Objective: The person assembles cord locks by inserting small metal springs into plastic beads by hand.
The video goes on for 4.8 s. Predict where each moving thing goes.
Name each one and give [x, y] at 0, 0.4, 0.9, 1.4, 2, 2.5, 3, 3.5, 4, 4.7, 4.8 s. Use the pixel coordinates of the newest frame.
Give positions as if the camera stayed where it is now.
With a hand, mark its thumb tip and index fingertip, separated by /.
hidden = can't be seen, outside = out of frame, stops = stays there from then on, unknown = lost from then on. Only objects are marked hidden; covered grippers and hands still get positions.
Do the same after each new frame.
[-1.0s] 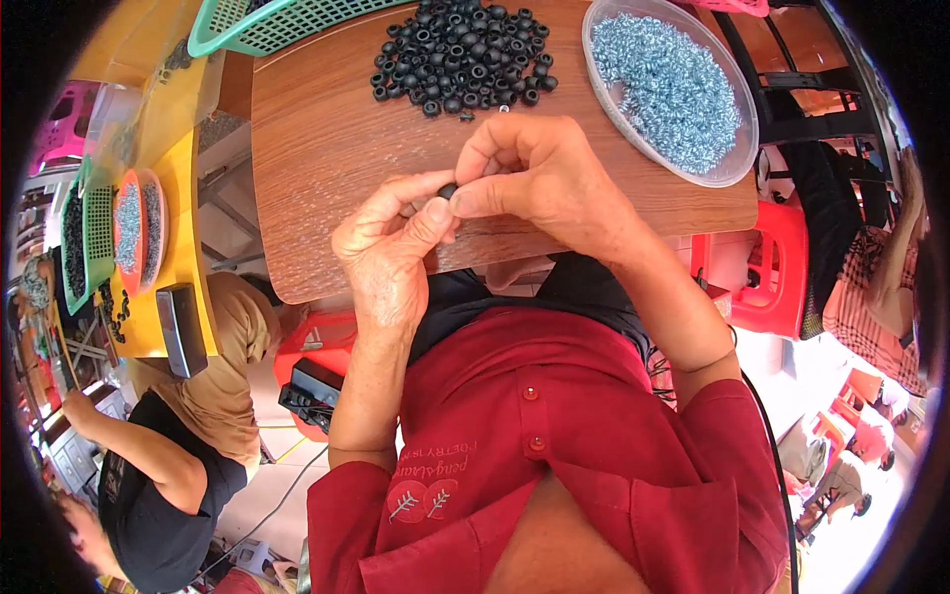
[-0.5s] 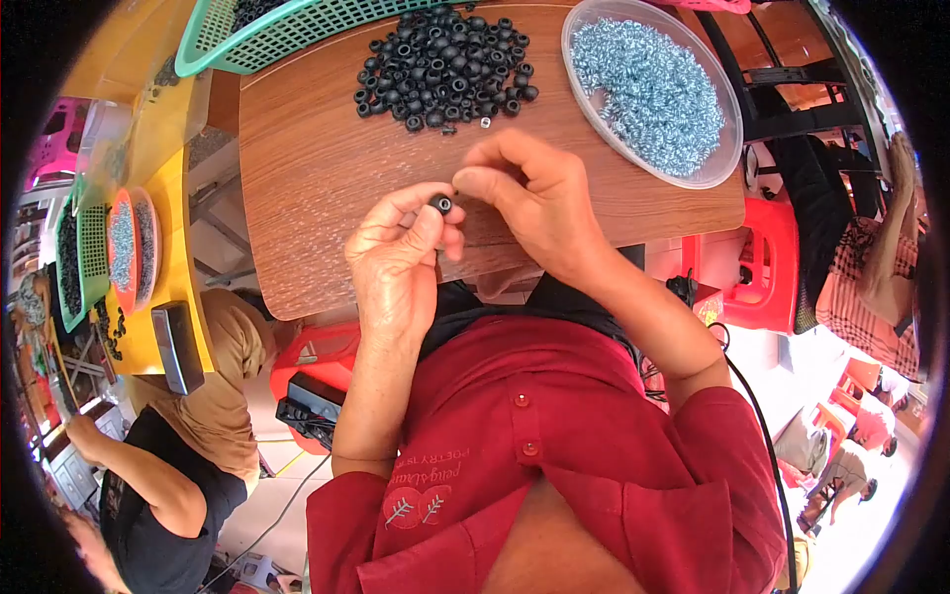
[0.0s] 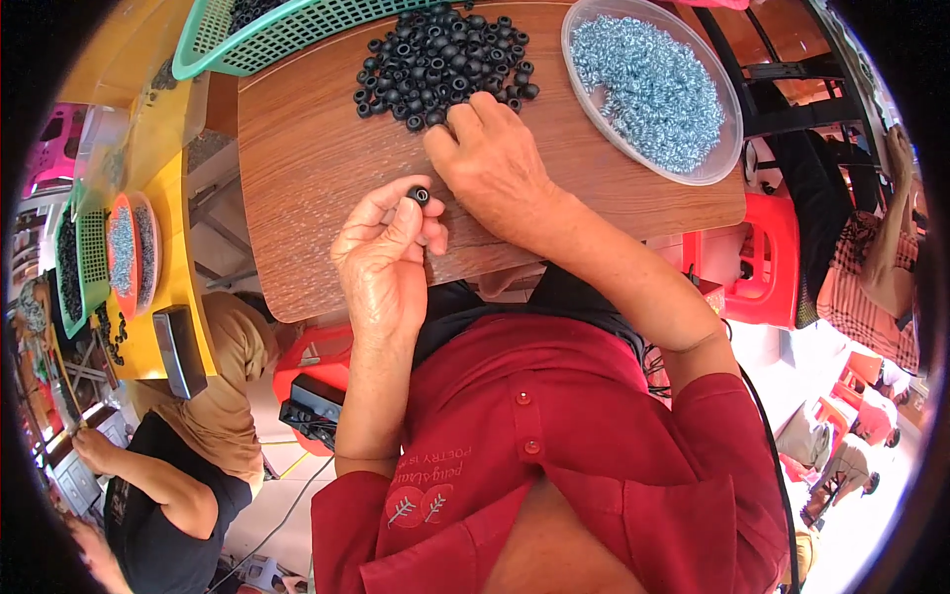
black plastic bead: [419, 195] [407, 192] [417, 194] [455, 193] [479, 200] [495, 217] [502, 216] [547, 126] hidden hidden hidden
small black plastic plunger: hidden hidden hidden [472, 191] [498, 202] [514, 219] hidden hidden hidden hidden hidden
black plastic bead: [414, 122] [414, 122] [414, 122] [414, 122] [414, 122] [414, 122] [414, 122] [414, 122] [417, 126] [379, 136] [375, 140]
left hand: [407, 206]/[414, 181] [392, 201]/[404, 182] [404, 202]/[416, 183] [450, 204]/[451, 178] [479, 210]/[475, 184] [490, 224]/[487, 198] [500, 222]/[498, 205] [439, 168]/[422, 149] [416, 152]/[408, 131] [395, 141]/[367, 136] [388, 143]/[366, 138]
right hand: [449, 162]/[453, 154] [450, 142]/[455, 133] [474, 185]/[470, 173] [487, 193]/[479, 183] [504, 209]/[500, 189] [514, 233]/[490, 193] [512, 231]/[496, 203] [556, 146]/[538, 117] outside outside [586, 19]/[577, 2]

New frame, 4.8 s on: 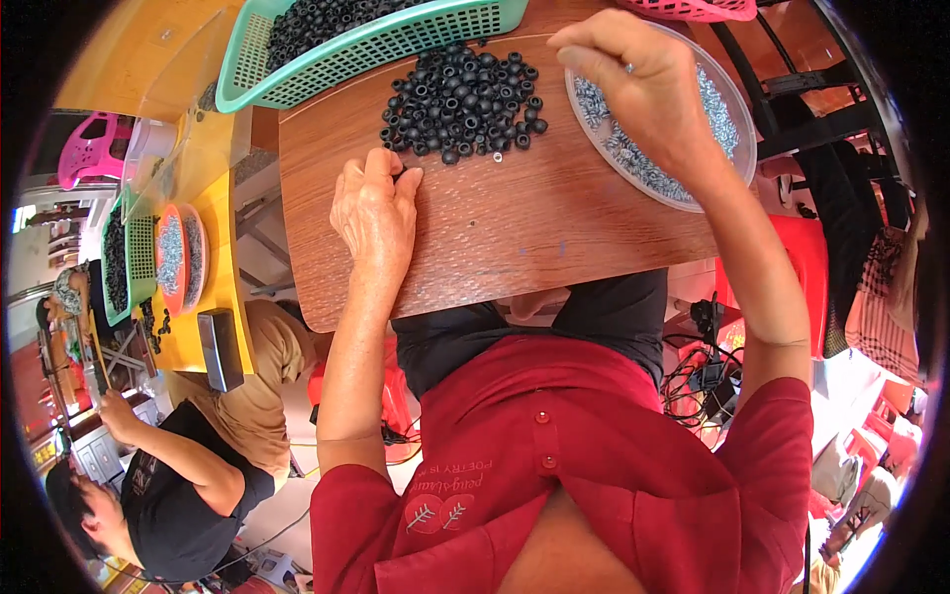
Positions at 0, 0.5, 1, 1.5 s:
black plastic bead: [398, 174] [443, 213] [472, 222] [469, 223]
left hand: [410, 177]/[390, 173] [431, 207]/[432, 199] [470, 233]/[460, 207] [475, 239]/[466, 212]
right hand: [570, 54]/[561, 38] [486, 203]/[470, 186] [491, 229]/[485, 212] [493, 230]/[490, 222]

